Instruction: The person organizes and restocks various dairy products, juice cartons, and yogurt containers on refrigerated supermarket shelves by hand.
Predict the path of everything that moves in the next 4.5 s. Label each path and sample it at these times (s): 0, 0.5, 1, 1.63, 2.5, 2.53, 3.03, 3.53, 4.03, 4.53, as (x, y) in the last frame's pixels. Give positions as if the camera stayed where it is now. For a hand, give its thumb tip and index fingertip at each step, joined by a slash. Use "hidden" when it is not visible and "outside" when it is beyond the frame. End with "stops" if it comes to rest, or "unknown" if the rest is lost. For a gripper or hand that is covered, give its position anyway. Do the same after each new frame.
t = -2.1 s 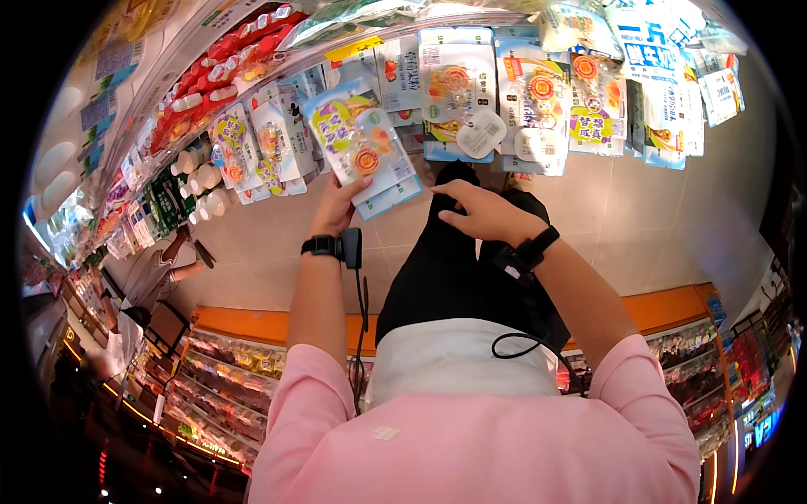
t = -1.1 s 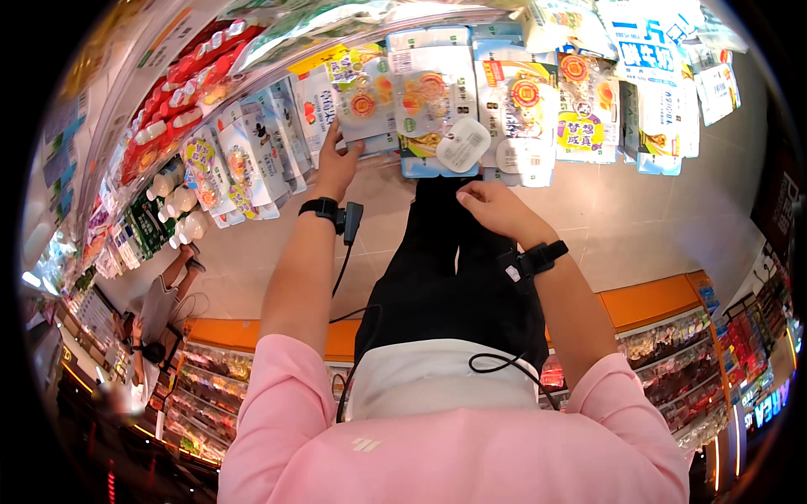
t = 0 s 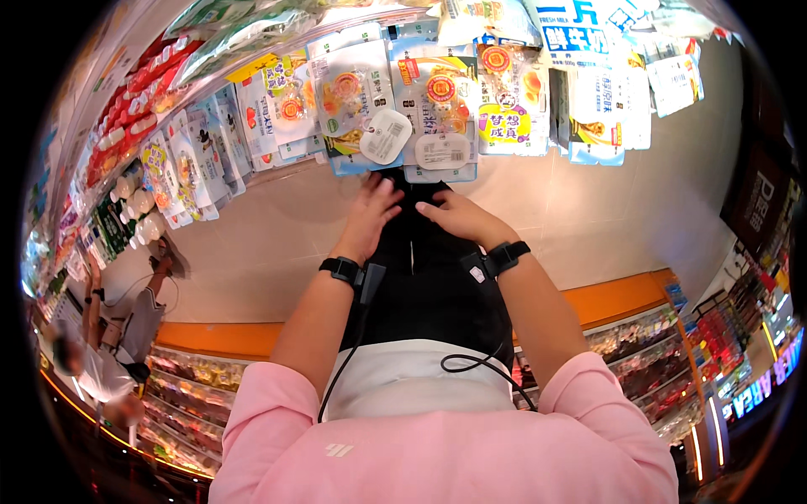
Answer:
peach yogurt pouch with red label and white cup: (436, 108) (436, 102) (429, 102) (428, 101) (451, 182) (452, 188) (445, 223) (450, 204) (456, 183) (431, 162)
left hand: (371, 176)/(371, 170) (424, 171)/(433, 175) (418, 182)/(429, 187) (416, 166)/(425, 173) (434, 223)/(440, 193) (431, 218)/(439, 191) (430, 228)/(426, 200) unknown
right hand: (414, 207)/(428, 213) (450, 167)/(430, 181) (445, 175)/(427, 191) (439, 170)/(431, 182) (476, 236)/(470, 224) (476, 243)/(471, 231) (500, 187)/(498, 178) (527, 154)/(509, 162) (496, 158)/(484, 158) (455, 45)/(438, 33)

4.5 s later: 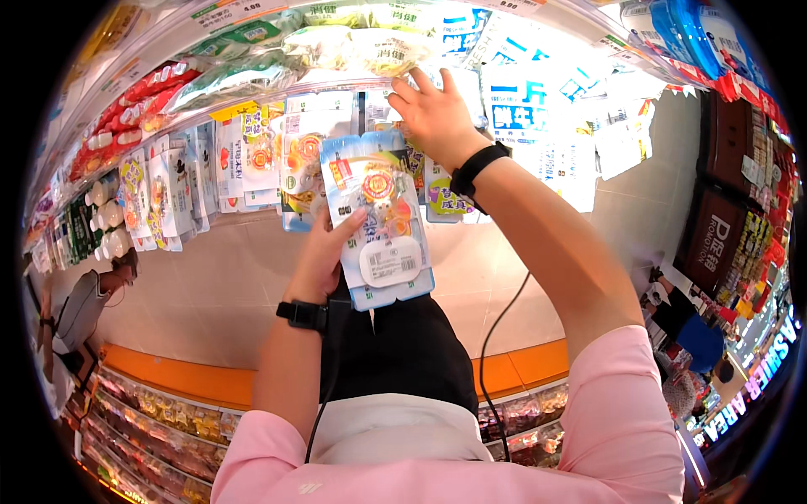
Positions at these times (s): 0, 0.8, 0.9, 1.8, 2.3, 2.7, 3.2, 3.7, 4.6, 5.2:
peach yogurt pouch with red label and white cup: (377, 218) (393, 149) (386, 150) (426, 110) stops
white and blue fresh milk bag: (451, 96) (472, 91) (469, 89) (368, 162) (339, 187) (313, 179) (400, 132) (376, 139) (396, 145) (411, 115)
white and blue fresh milk bag: (517, 106) (517, 106) (517, 106) (517, 106) (517, 84) (489, 89) (472, 111) (449, 115) (488, 189) (548, 192)
left hand: (363, 205)/(362, 189) (380, 140)/(372, 128) (368, 148)/(355, 127) (337, 106)/(423, 96) (299, 118)/(394, 108) (294, 118)/(369, 122) (400, 117)/(384, 108) (393, 132)/(355, 130) (396, 112)/(380, 114) (585, 164)/(576, 168)
right hand: (413, 111)/(400, 98) (503, 108)/(503, 103) (501, 108)/(502, 102) (440, 209)/(426, 202) (507, 94)/(546, 93) (509, 106)/(523, 101) (505, 138)/(513, 107) (472, 135)/(490, 108) (555, 166)/(526, 156) (607, 185)/(595, 164)

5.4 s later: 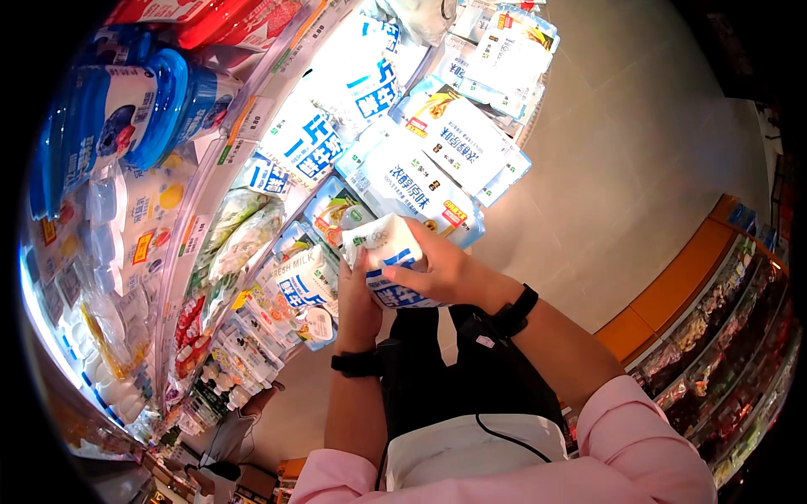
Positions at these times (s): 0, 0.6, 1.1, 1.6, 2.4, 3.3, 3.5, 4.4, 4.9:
white and blue fresh milk bag: (306, 285) (306, 285) (306, 285) (306, 285) (306, 285) (306, 285) (306, 285) (318, 297) (300, 311)
white and blue fresh milk bag: (392, 262) (389, 237) (413, 220) (415, 216) (386, 40) (393, 42) (403, 48) (403, 70) (403, 70)
white and blue fresh milk bag: (368, 86) (361, 72) (350, 75) (355, 74) hidden hidden hidden (365, 111) (365, 111)
left hand: (361, 248)/(382, 237) (379, 223)/(364, 209) (384, 197)/(382, 192) (390, 192)/(379, 184) (359, 48)/(359, 48) (386, 54)/(382, 65) (386, 65)/(379, 68) (300, 321)/(284, 321) (288, 304)/(283, 298)
right hand: (395, 265)/(393, 221) (371, 85)/(401, 47) (341, 85)/(353, 46) (329, 96)/(346, 44) (422, 46)/(419, 29) (415, 69)/(410, 48) (409, 92)/(404, 60) (337, 311)/(336, 280) (300, 299)/(311, 288)

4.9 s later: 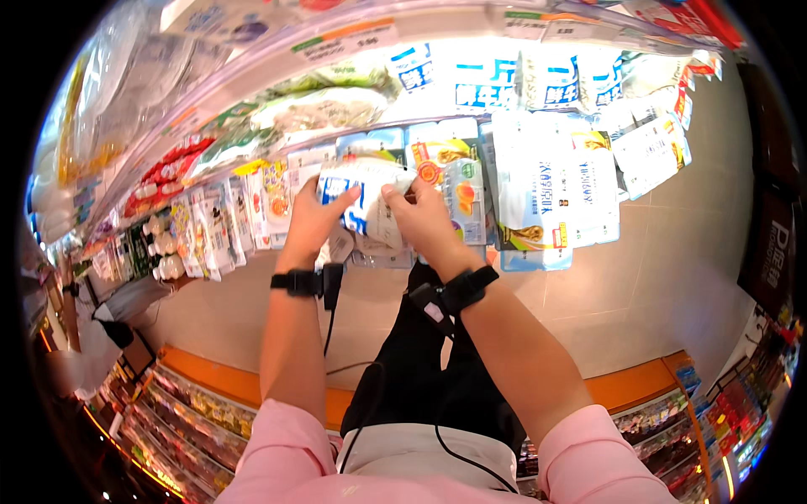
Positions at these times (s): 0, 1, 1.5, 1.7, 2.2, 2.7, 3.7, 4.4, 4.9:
white and blue fresh milk bag: (363, 198) (447, 60) (440, 45) (456, 54) (453, 47) (456, 63) (431, 81) hidden hidden
pale green and white yogurt pouch pack: (322, 111) (322, 111) (322, 111) (322, 111) (322, 111) (322, 111) (322, 111) (347, 105) (343, 105)
left hand: (362, 180)/(348, 170) (417, 81)/(439, 77) (422, 46)/(454, 46) (465, 77)/(475, 80) (456, 79)/(474, 56) (477, 109)/(483, 71) (400, 182)/(394, 139) (279, 136)/(283, 114) (274, 144)/(277, 117)
right hand: (389, 184)/(400, 181) (469, 88)/(469, 45) (462, 60)/(438, 35) (509, 87)/(491, 62) (452, 134)/(459, 99) (468, 152)/(473, 111) (418, 177)/(417, 130) (343, 102)/(344, 84) (343, 127)/(354, 107)

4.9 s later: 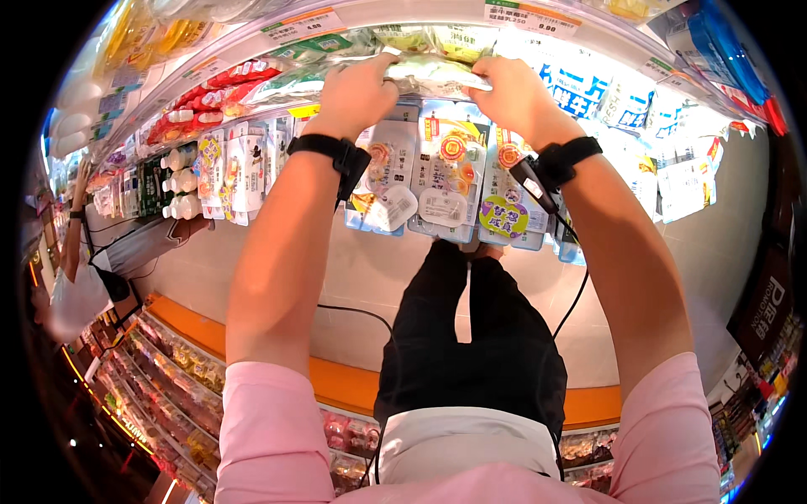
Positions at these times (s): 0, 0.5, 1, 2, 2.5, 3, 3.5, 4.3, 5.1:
peach yogurt pouch with tilted white cup: (386, 170) (386, 170) (386, 170) (386, 170) (386, 170) (386, 170) (386, 170) (382, 184) (362, 189)
dark green and white yogurt pouch pack: (290, 88) (290, 88) (324, 79) (304, 95) stops
left hand: (386, 84)/(391, 60) (319, 105)/(314, 68) (260, 103)/(261, 87) (297, 177)/(292, 159) (361, 193)/(346, 179) (361, 199)/(351, 182) (299, 199)/(291, 193) (333, 225)/(342, 225) (307, 239)/(314, 229)
right hand: (469, 89)/(478, 75) (378, 107)/(365, 76) (307, 88)/(309, 77) (376, 166)/(379, 136) (371, 225)/(384, 189) (372, 238)/(381, 201) (347, 243)/(360, 206) (371, 198)/(382, 198) (342, 226)/(357, 219)

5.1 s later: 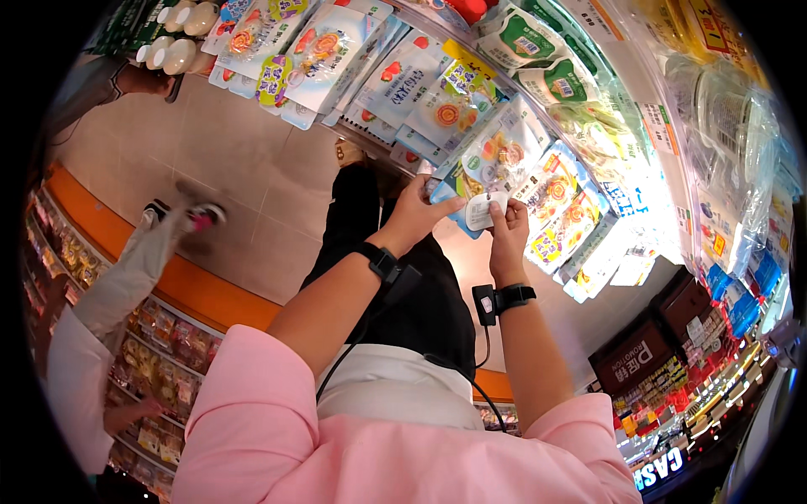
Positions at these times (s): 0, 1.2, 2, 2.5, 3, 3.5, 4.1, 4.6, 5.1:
peach yogurt pouch with red label and white cup: (551, 189) (551, 189) (551, 189) (551, 189) (551, 189) (551, 189) (554, 187) (528, 151) (547, 157)
peach yogurt pouch with tilted white cup: (493, 161) (398, 90) (402, 77) (403, 73) (392, 64) stops
left hand: (464, 200)/(450, 182) (367, 119)/(360, 112) (384, 99)/(380, 94) (393, 104)/(388, 109) (388, 124)/(384, 122) (441, 165)/(441, 171) (558, 209)/(545, 188) (530, 181)/(520, 155) (549, 218)/(568, 172)
right hand: (497, 203)/(501, 199) (418, 129)/(421, 104) (437, 153)/(433, 123) (440, 172)/(443, 146) (471, 213)/(473, 197) (555, 242)/(561, 233) (558, 232)/(564, 229) (534, 212)/(551, 195) (582, 235)/(604, 235)

